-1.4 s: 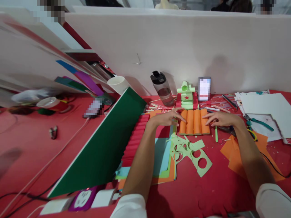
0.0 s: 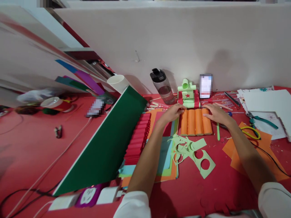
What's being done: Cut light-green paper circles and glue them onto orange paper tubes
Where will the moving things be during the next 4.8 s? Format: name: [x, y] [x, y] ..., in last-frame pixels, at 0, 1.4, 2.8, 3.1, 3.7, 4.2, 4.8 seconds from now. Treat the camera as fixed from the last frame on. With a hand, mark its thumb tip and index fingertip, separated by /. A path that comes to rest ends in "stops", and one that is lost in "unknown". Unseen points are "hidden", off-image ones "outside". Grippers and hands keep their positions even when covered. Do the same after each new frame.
left hand: [183, 110]/[187, 110] [186, 114]/[187, 109] [186, 114]/[189, 111] [183, 114]/[186, 111] [185, 131]/[187, 132] [182, 116]/[179, 119] [196, 106]/[187, 109]
right hand: [204, 114]/[201, 107] [224, 117]/[215, 104] [207, 107]/[206, 110] [208, 105]/[206, 107] [213, 115]/[213, 117] [217, 114]/[214, 117] [206, 113]/[199, 107]

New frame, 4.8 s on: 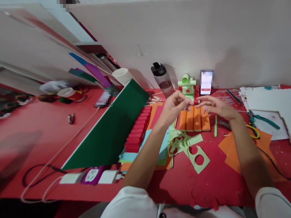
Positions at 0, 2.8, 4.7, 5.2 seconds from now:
left hand: [191, 99]/[183, 102] [174, 112]/[170, 115] [174, 119]/[170, 119] [176, 132]/[176, 126]
right hand: [202, 108]/[196, 102] [202, 129]/[198, 135] [227, 116]/[229, 111] [228, 112]/[229, 109]

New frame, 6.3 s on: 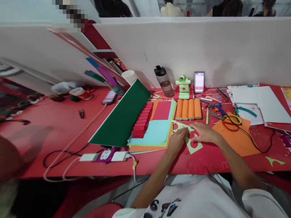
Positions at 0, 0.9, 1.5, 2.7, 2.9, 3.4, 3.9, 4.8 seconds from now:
light-green paper scrap with circular holes: [190, 137] [193, 130] [198, 130] [191, 131] [203, 132] stops
left hand: [183, 134]/[189, 131] [188, 134]/[193, 130] [189, 135]/[192, 127] [168, 146]/[168, 134] [167, 145]/[168, 133] [172, 148]/[170, 133] [155, 147]/[169, 135] [163, 145]/[167, 138]
right hand: [191, 140]/[188, 128] [195, 129]/[194, 129] [205, 127]/[203, 124] [191, 132]/[189, 133] [179, 135]/[178, 135] [176, 132]/[174, 131] [176, 133]/[173, 135] [176, 135]/[172, 135]

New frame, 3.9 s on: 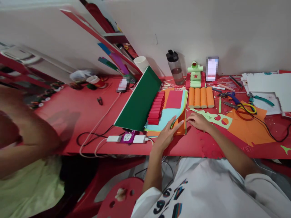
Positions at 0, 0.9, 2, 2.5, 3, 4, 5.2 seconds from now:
whole light-green paper sheet: hidden hidden hidden hidden hidden [178, 124] [207, 121]
left hand: [169, 132]/[182, 121] [177, 130]/[180, 124] [173, 131]/[181, 122] [168, 130]/[175, 117] [175, 129]/[176, 127] [169, 124]/[173, 121] [176, 136]/[184, 134]
right hand: [188, 120]/[186, 122] [188, 122]/[184, 122] [189, 124]/[184, 125] [188, 125]/[183, 123] [185, 122]/[183, 123] [185, 123]/[179, 118] [214, 110]/[211, 105]

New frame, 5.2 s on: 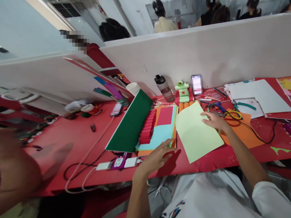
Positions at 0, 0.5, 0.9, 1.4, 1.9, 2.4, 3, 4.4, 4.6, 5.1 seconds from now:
whole light-green paper sheet: [198, 132] [203, 105] [206, 97] [205, 104] [192, 84] [191, 75] [186, 78] [177, 90] [169, 106] [160, 130]
left hand: [169, 153]/[177, 149] [174, 100]/[169, 87] [192, 92]/[187, 80] [193, 94]/[196, 88] [180, 84]/[178, 83] [177, 84]/[173, 84] [174, 83]/[169, 88] unknown
right hand: [203, 121]/[200, 116] [213, 94]/[211, 82] unknown

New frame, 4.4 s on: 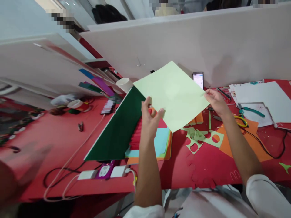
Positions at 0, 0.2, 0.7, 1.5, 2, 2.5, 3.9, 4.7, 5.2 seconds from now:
light-green paper scrap with circular holes: [202, 137] [202, 137] [202, 137] [198, 134] [215, 128] [191, 135] [190, 136] [191, 137] [193, 144]
whole light-green paper sheet: [173, 96] [162, 114] [153, 137] stops
right hand: [201, 95]/[203, 97] [189, 109]/[191, 110] [200, 133]/[196, 126] [203, 133]/[197, 133] [214, 122]/[210, 121] [195, 132]/[190, 132] [200, 132]/[195, 134] [195, 147]/[187, 137] [196, 155]/[189, 143]

